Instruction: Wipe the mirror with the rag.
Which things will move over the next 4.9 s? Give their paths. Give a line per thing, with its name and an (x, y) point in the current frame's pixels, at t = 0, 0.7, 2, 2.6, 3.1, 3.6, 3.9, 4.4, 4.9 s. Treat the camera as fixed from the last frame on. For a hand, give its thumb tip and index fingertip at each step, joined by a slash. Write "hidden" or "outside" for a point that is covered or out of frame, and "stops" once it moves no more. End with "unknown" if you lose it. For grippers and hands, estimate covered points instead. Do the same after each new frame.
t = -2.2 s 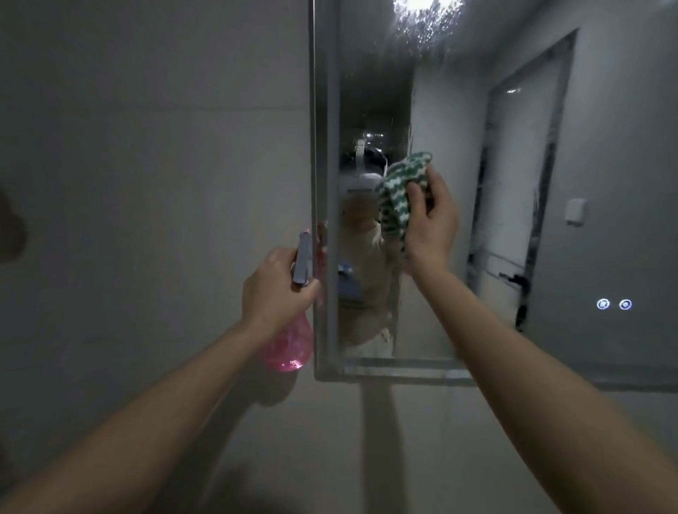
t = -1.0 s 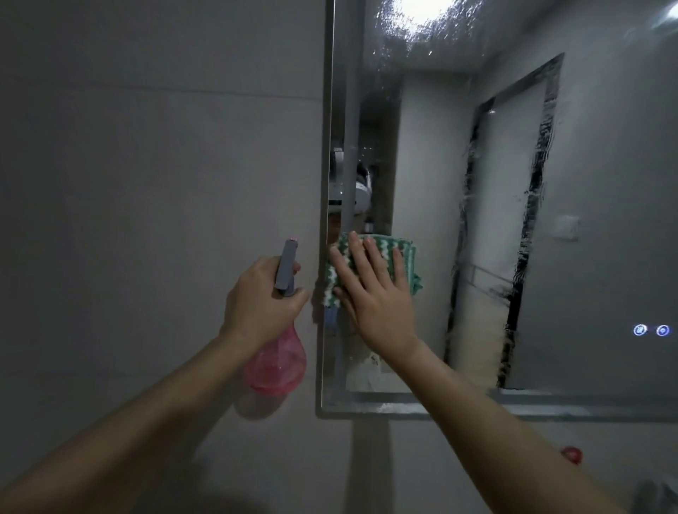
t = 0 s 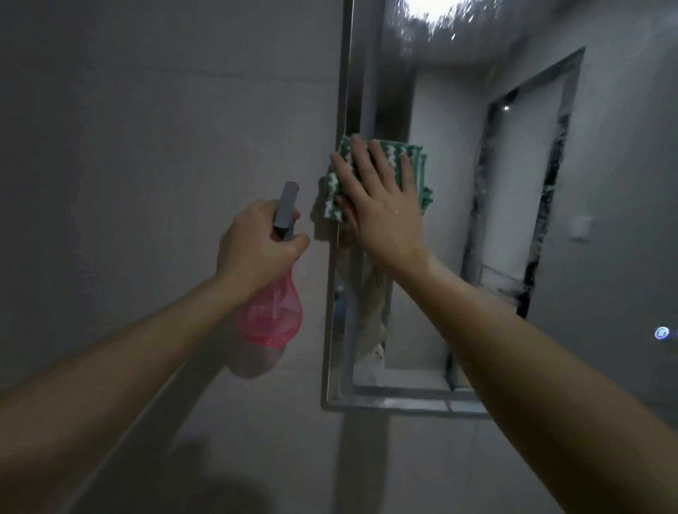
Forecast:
green and white patterned rag: (379, 180) (369, 364) (364, 383) (515, 389) (583, 391) (491, 355) (401, 321) (532, 290) (588, 352)
pink spray bottle with grey trigger: (271, 286) (282, 433) (263, 456) (416, 475) (492, 475) (380, 469) (295, 457) (418, 413) (475, 462)
left hand: (301, 234)/(300, 219) (300, 376)/(297, 356) (288, 403)/(288, 380) (432, 418)/(427, 408) (494, 418)/(496, 410) (390, 407)/(387, 399) (310, 391)/(304, 378) (424, 355)/(429, 362) (477, 404)/(476, 401)
right hand: (340, 194)/(339, 154) (344, 378)/(329, 351) (338, 398)/(326, 370) (491, 401)/(479, 378) (553, 405)/(547, 379) (459, 365)/(457, 334) (372, 336)/(367, 303) (499, 299)/(499, 265) (555, 358)/(569, 323)

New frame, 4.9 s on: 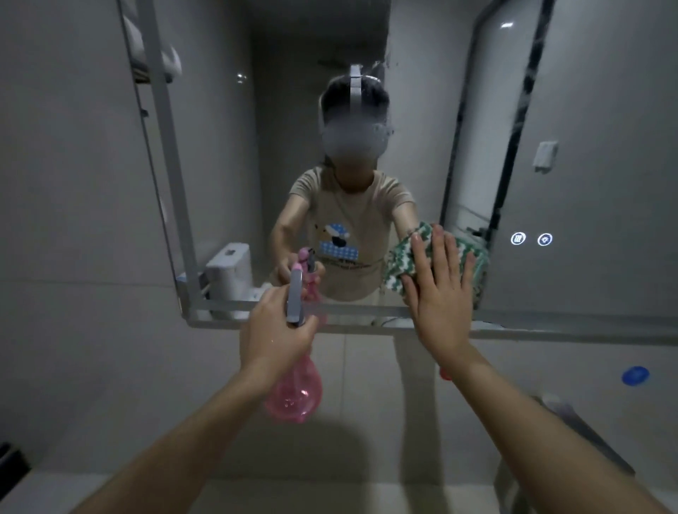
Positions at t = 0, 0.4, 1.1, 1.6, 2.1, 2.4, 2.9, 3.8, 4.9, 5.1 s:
green and white patterned rag: (438, 262) (352, 253) (289, 136) (470, 130) (304, 31) (245, 34) outside outside outside outside
pink spray bottle with grey trigger: (293, 364) (226, 348) (167, 289) (306, 238) (160, 151) (142, 147) (279, 100) (113, 65) (344, 53) (284, 15)
left hand: (311, 312)/(305, 309) (249, 292)/(235, 296) (186, 224)/(175, 222) (332, 176)/(321, 178) (193, 68)/(188, 71) (158, 51)/(145, 70) (302, 20)/(299, 21) outside outside outside
right hand: (408, 270)/(421, 232) (320, 265)/(317, 227) (258, 151)/(246, 103) (436, 139)/(453, 91) (259, 45)/outside (206, 57)/(201, 9) outside outside outside outside

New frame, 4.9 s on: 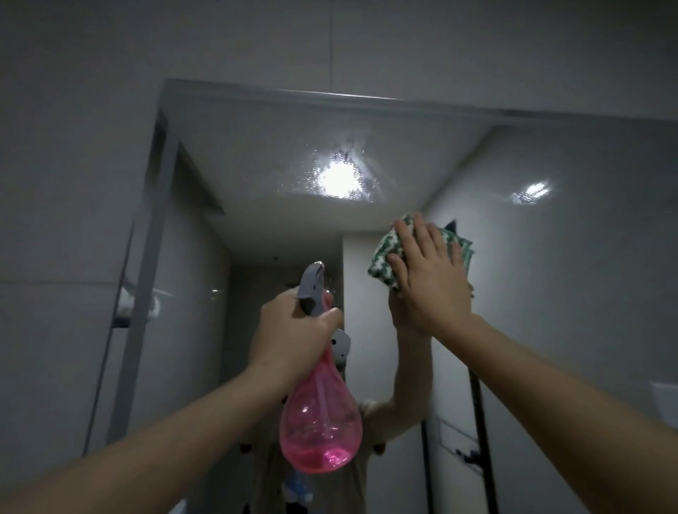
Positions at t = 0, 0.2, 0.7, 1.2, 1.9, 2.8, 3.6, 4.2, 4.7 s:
green and white patterned rag: (421, 254) (366, 237) (156, 246) (282, 203) (426, 219) (202, 169) (459, 180) (258, 122) (176, 133)
pink spray bottle with grey trigger: (320, 387) (265, 359) (9, 368) (163, 321) (283, 329) (75, 258) (337, 253) (114, 222) (19, 217)
left hand: (343, 313)/(341, 307) (289, 283)/(290, 279) (44, 277)/(46, 277) (189, 244)/(188, 242) (302, 261)/(302, 257) (93, 178)/(96, 183) (351, 190)/(351, 191) (137, 144)/(133, 159) (54, 140)/(57, 132)
right hand: (393, 250)/(400, 215) (336, 225)/(349, 191) (102, 257)/(103, 216) (245, 197)/(250, 162) (399, 203)/(412, 175) (159, 163)/(166, 129) (435, 168)/(444, 140) (220, 107)/(236, 80) (128, 127)/(133, 95)

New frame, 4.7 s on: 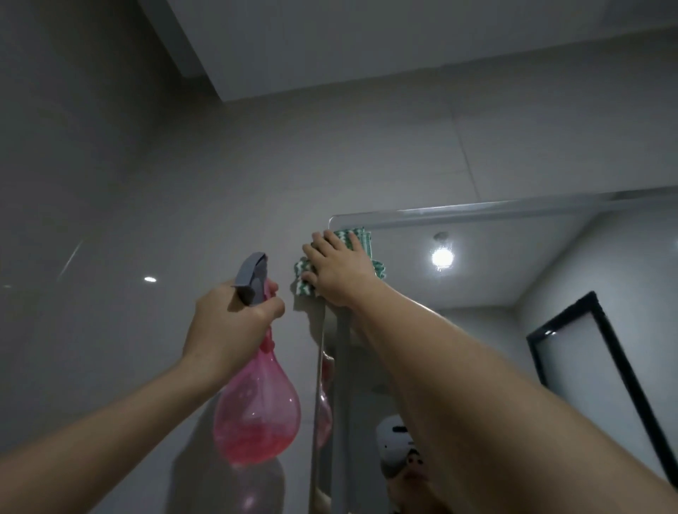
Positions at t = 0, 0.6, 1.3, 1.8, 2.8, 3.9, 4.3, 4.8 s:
green and white patterned rag: (339, 263) (505, 229) outside outside outside hidden outside hidden
pink spray bottle with grey trigger: (256, 377) (405, 359) outside outside hidden hidden hidden hidden
left hand: (280, 300)/(284, 295) (415, 293)/(423, 300) outside outside unknown
right hand: (305, 265)/(305, 236) (477, 217)/(483, 191) (674, 335)/(665, 287) outside outside unknown

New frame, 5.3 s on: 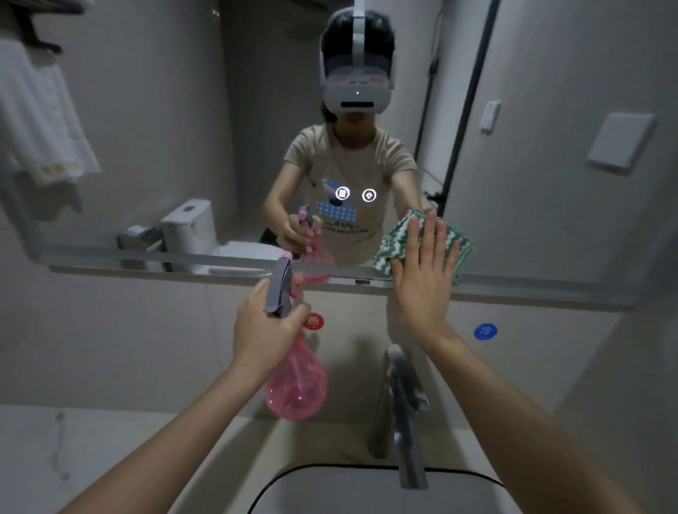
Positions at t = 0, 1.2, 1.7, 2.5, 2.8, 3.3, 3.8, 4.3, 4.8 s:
green and white patterned rag: (424, 249) (212, 253) (405, 260) (582, 281) (614, 289) (604, 274) (434, 223) (414, 230) (541, 242)
pink spray bottle with grey trigger: (293, 355) (114, 355) (328, 360) (518, 379) (528, 382) (521, 383) (374, 370) (331, 367) (456, 361)
left hand: (307, 306)/(300, 300) (127, 310)/(110, 314) (340, 314)/(338, 305) (527, 335)/(515, 325) (534, 337)/(533, 330) (524, 340)/(528, 328) (381, 320)/(370, 309) (339, 314)/(337, 306) (460, 313)/(454, 313)
right hand: (395, 255)/(422, 216) (206, 269)/(175, 236) (381, 271)/(378, 237) (549, 290)/(562, 257) (583, 298)/(612, 261) (570, 280)/(610, 245) (404, 239)/(416, 193) (386, 245)/(390, 202) (507, 256)/(517, 216)

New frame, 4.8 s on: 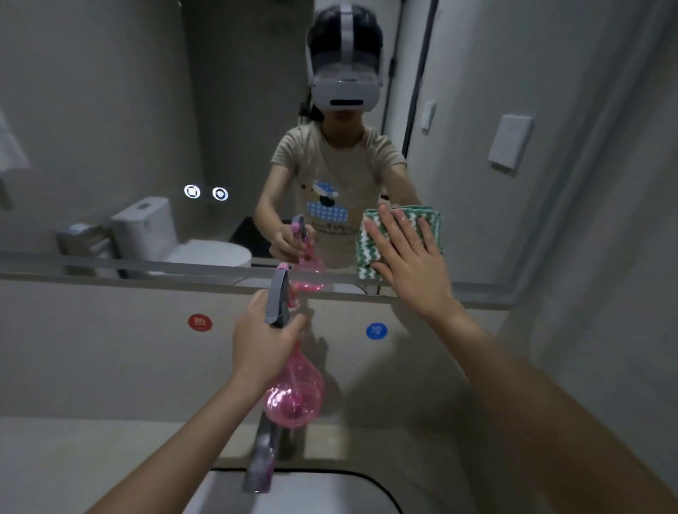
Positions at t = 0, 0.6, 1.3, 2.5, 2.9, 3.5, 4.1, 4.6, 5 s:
green and white patterned rag: (400, 242) (511, 243) (281, 174) (293, 184) (243, 179) (297, 195) (370, 225) (527, 219) (506, 186)
pink spray bottle with grey trigger: (291, 362) (375, 358) (179, 350) (158, 355) (111, 361) (112, 379) (195, 372) (365, 334) (319, 322)
left hand: (304, 314)/(294, 314) (394, 313)/(380, 306) (190, 296)/(187, 286) (169, 304)/(154, 290) (118, 310)/(110, 301) (134, 318)/(133, 301) (222, 319)/(214, 308) (376, 284)/(369, 282) (340, 269)/(328, 265)
right hand: (373, 256)/(373, 216) (484, 244)/(515, 208) (250, 185)/(252, 133) (262, 188)/(275, 148) (204, 178)/(225, 139) (272, 203)/(276, 157) (346, 237)/(354, 193) (500, 223)/(532, 183) (480, 182)/(522, 153)

